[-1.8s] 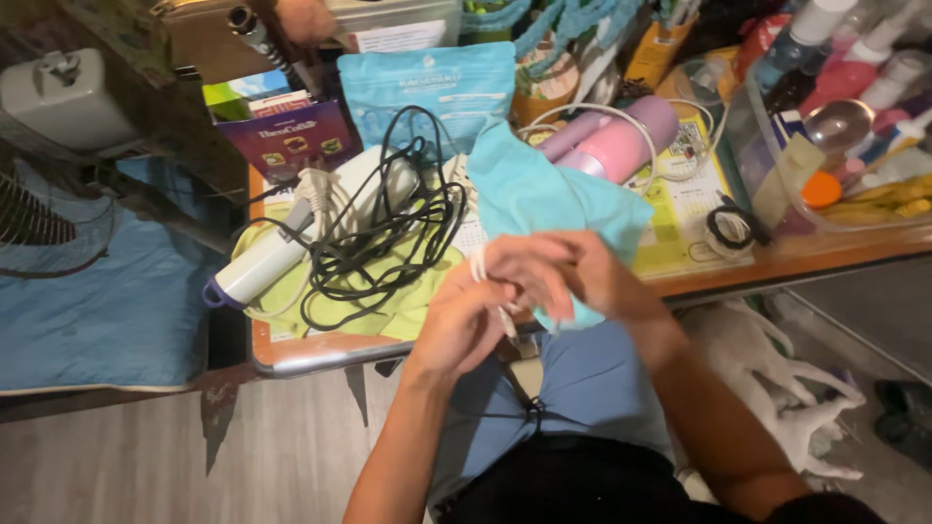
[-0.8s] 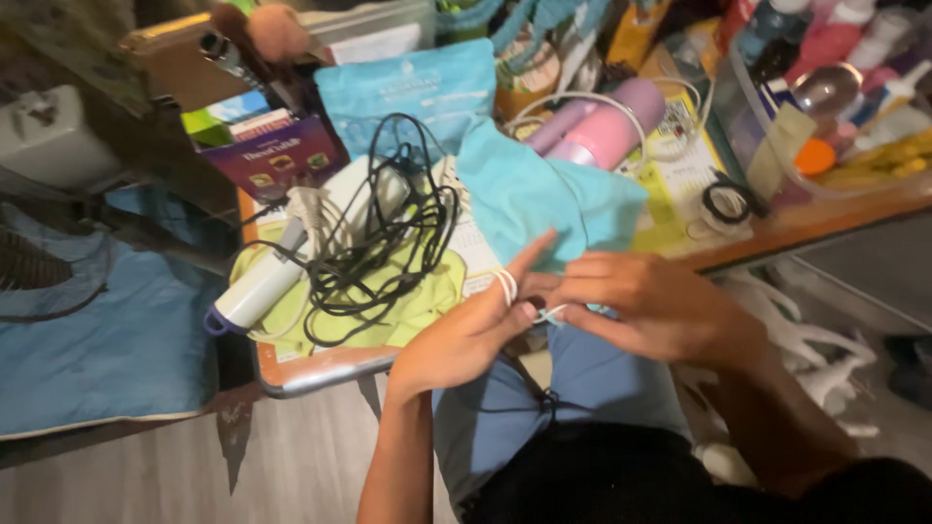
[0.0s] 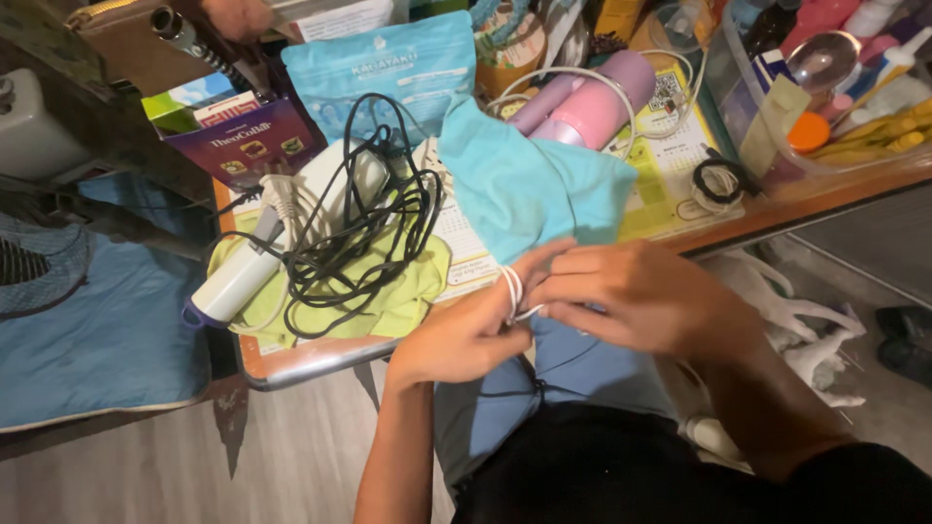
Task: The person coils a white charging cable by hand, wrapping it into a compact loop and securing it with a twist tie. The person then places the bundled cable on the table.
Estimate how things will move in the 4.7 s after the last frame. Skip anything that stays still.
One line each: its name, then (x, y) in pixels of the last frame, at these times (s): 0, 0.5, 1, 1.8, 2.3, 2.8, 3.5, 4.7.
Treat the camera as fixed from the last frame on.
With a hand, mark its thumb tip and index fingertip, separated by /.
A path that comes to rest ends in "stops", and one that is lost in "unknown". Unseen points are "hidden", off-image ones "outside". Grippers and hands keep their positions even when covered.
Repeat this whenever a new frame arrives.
white USB charging cable: (514, 295) (530, 294) (480, 279) (521, 284) (567, 294) (576, 300) (475, 243) (525, 311)
left hand: (515, 343)/(553, 245) (553, 311)/(577, 332) (515, 284)/(560, 233) (522, 326)/(556, 233) (573, 350)/(638, 289) (586, 360)/(652, 320) (512, 269)/(505, 161) (561, 331)/(574, 230)
right hand: (552, 321)/(536, 303) (549, 285)/(549, 259) (517, 289)/(501, 274) (579, 329)/(572, 309) (591, 287)/(589, 253) (580, 255)/(569, 250) (542, 286)/(520, 280) (598, 350)/(600, 344)

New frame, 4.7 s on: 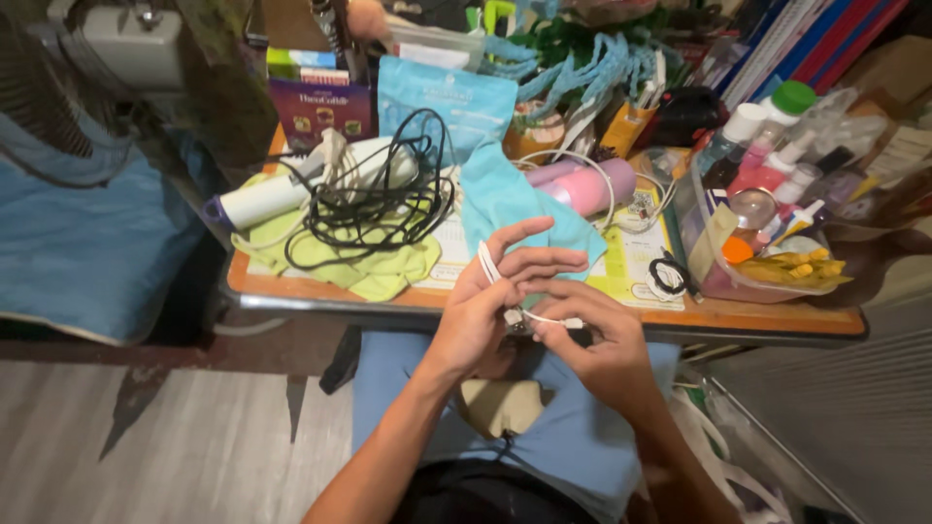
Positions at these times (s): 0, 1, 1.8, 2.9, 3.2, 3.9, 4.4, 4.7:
white USB charging cable: (497, 278) (477, 282) (506, 144) outside outside outside stops
left hand: (519, 292)/(546, 222) (497, 289)/(517, 242) (529, 138)/(556, 107) outside outside (592, 18)/outside (591, 41)/outside (588, 45)/outside
right hand: (541, 330)/(544, 324) (507, 313)/(505, 305) (535, 183)/(532, 175) (539, 48)/(544, 39) (531, 44)/(543, 3) (559, 29)/(566, 3) (567, 10)/outside (568, 11)/outside

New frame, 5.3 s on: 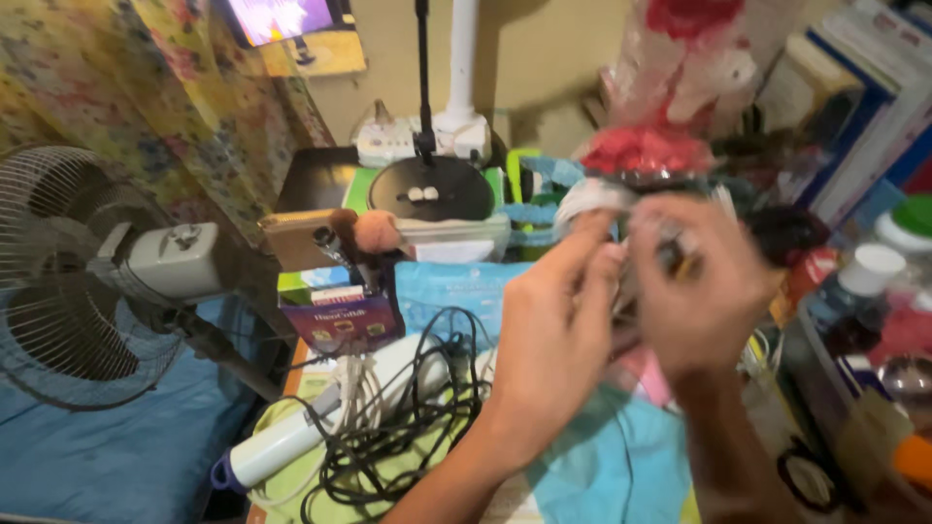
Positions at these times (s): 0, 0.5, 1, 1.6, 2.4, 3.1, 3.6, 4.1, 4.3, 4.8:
white USB charging cable: (597, 204) (603, 261) (582, 256) (633, 268) (638, 275) (640, 277) (556, 244) (542, 237) (535, 237) (586, 266)
left hand: (610, 258)/(608, 218) (604, 240)/(596, 228) (520, 206)/(542, 239) (585, 243)/(604, 217) (639, 270)/(624, 236) (616, 267)/(650, 241) (519, 223)/(539, 199) (506, 230)/(523, 212) (498, 229)/(515, 213) (557, 249)/(583, 229)
right hand: (643, 221)/(654, 204) (638, 256)/(642, 240) (614, 276)/(615, 216) (676, 218)/(665, 224) (687, 211)/(675, 216) (672, 209)/(646, 206) (688, 214)/(657, 185) (649, 252)/(644, 241) (626, 266)/(624, 267) (635, 242)/(642, 234)

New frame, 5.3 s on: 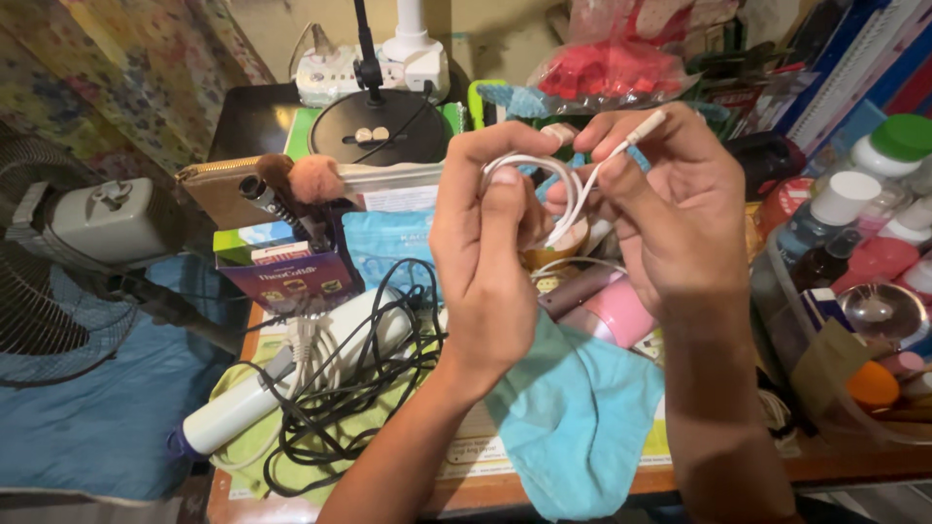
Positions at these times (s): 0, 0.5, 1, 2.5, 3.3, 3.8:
white USB charging cable: (539, 192) (543, 192) (569, 208) (549, 216) (528, 191) (507, 187)
left hand: (503, 181)/(529, 159) (515, 164)/(551, 146) (550, 193)/(590, 189) (525, 173)/(555, 157) (540, 169)/(529, 163) (519, 152)/(509, 149)
right hand: (611, 161)/(613, 146) (580, 196)/(598, 162) (575, 213)/(585, 164) (609, 196)/(575, 194) (618, 165)/(604, 174) (616, 224)/(607, 219)

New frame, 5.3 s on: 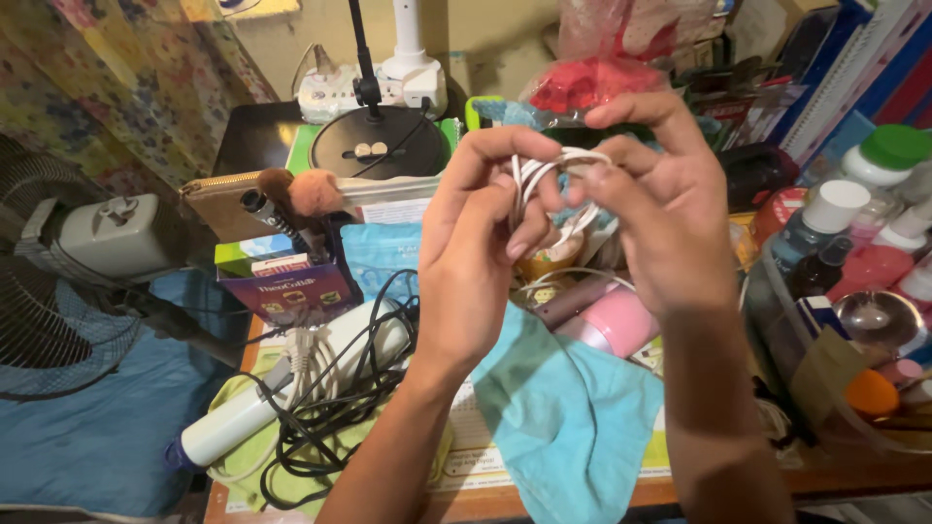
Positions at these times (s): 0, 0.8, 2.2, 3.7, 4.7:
white USB charging cable: (556, 189) (573, 171) (559, 167) (559, 181) (526, 209)
left hand: (507, 187)/(545, 156) (530, 176)/(547, 136) (519, 177)/(527, 142) (536, 169)/(534, 151) (482, 142)/(480, 105)
right hand: (586, 169)/(602, 113) (629, 165)/(619, 122) (594, 146)/(624, 126) (584, 161)/(601, 128) (560, 190)/(574, 156)

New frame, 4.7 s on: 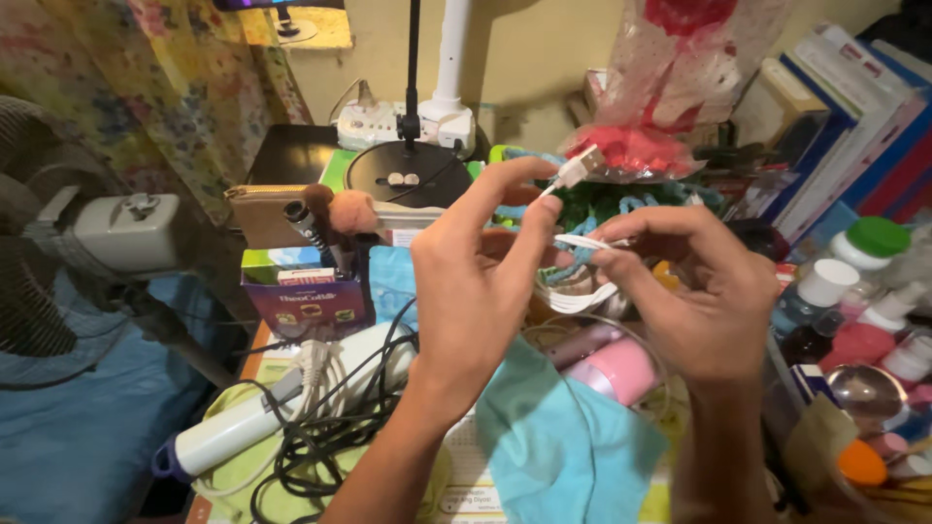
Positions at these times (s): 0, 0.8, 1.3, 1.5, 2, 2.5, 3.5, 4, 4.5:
white USB charging cable: (575, 262) (602, 270) (601, 278) (612, 283) (598, 278) (604, 269) (587, 290) (591, 278) (620, 276)
left hand: (550, 200)/(551, 169) (586, 272)/(584, 264) (614, 274)/(602, 240) (623, 267)/(610, 230) (588, 232)/(564, 181) (586, 218)/(591, 183) (562, 260)/(581, 222) (584, 241)/(594, 210) (607, 260)/(597, 211)
right hand: (603, 250)/(620, 222) (621, 243)/(632, 209) (622, 251)/(629, 213) (627, 255)/(626, 212) (607, 246)/(609, 183) (628, 223)/(635, 214) (590, 243)/(596, 230) (607, 226)/(624, 234) (660, 231)/(681, 226)

